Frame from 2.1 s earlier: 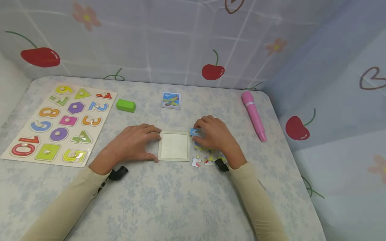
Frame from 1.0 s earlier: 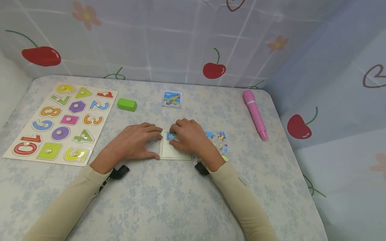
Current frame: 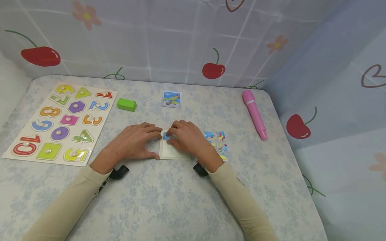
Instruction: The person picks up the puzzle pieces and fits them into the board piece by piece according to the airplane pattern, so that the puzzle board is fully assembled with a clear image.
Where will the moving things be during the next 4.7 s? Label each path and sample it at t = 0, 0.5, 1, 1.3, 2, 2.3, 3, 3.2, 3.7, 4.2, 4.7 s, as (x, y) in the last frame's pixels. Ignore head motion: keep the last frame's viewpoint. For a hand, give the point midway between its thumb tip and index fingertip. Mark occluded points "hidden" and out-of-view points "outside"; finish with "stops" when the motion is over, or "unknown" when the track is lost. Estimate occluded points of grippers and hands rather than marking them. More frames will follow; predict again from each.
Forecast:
blue sky edge puzzle piece: (209, 135) (209, 135) (209, 135) (209, 135) (210, 134) (205, 133) (190, 133) (187, 131) (178, 135) (176, 135) (175, 136)
right hand: (169, 139) (186, 133) (198, 133) (206, 134) (212, 136) (208, 134) (193, 134) (189, 133) (181, 136) (179, 137) (178, 138)

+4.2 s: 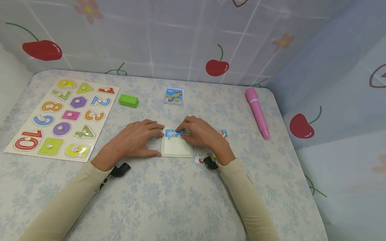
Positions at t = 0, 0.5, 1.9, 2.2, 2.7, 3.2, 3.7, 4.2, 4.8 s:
corner puzzle piece with red airplane tail: (224, 133) (224, 133) (224, 133) (224, 133) (225, 133) (218, 132) (207, 129) (195, 131) (188, 134)
right hand: (181, 135) (180, 136) (217, 132) (221, 133) (223, 136) (218, 135) (207, 131) (194, 134) (187, 137)

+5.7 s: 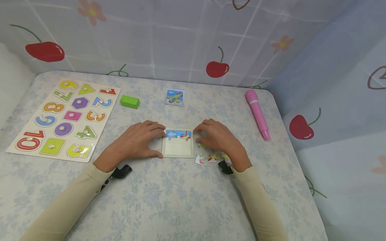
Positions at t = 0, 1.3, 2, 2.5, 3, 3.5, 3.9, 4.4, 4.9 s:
blue and yellow airplane nose puzzle piece: hidden (201, 142) (184, 142) (173, 143) stops
right hand: (198, 137) (203, 143) (186, 142) (176, 143) (172, 143) (172, 143) (175, 143) (192, 140) (207, 142)

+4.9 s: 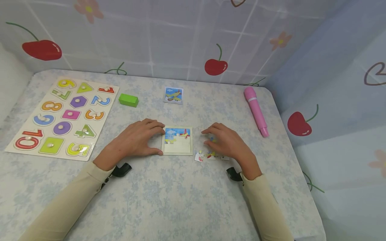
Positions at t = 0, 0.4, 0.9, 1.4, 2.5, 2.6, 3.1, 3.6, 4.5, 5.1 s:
yellow airplane body puzzle piece: (213, 141) (213, 141) (214, 142) (211, 141) (184, 140) (182, 140) (178, 140) stops
right hand: (206, 140) (212, 143) (213, 146) (211, 144) (184, 142) (182, 142) (178, 142) (178, 143) (205, 137) (219, 141)

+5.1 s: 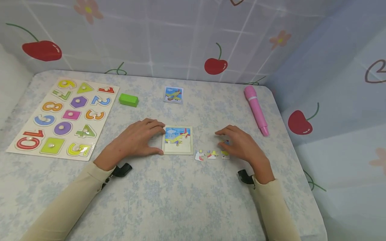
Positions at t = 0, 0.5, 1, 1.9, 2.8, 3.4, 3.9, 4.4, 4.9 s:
blue edge puzzle piece with yellow detail: hidden (225, 143) (223, 142) (198, 138) (187, 140) stops
right hand: (219, 141) (227, 143) (226, 143) (202, 140) (189, 142) (188, 143) (196, 145) (199, 156) (199, 156)

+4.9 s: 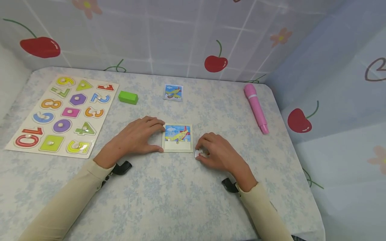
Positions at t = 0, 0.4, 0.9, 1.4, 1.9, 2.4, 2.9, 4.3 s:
white corner puzzle piece with red mark: (199, 153) (191, 150) (181, 147) (173, 146) stops
right hand: (199, 154) (192, 151) (181, 148) (174, 147) (169, 146) (171, 147) (189, 144) (212, 154)

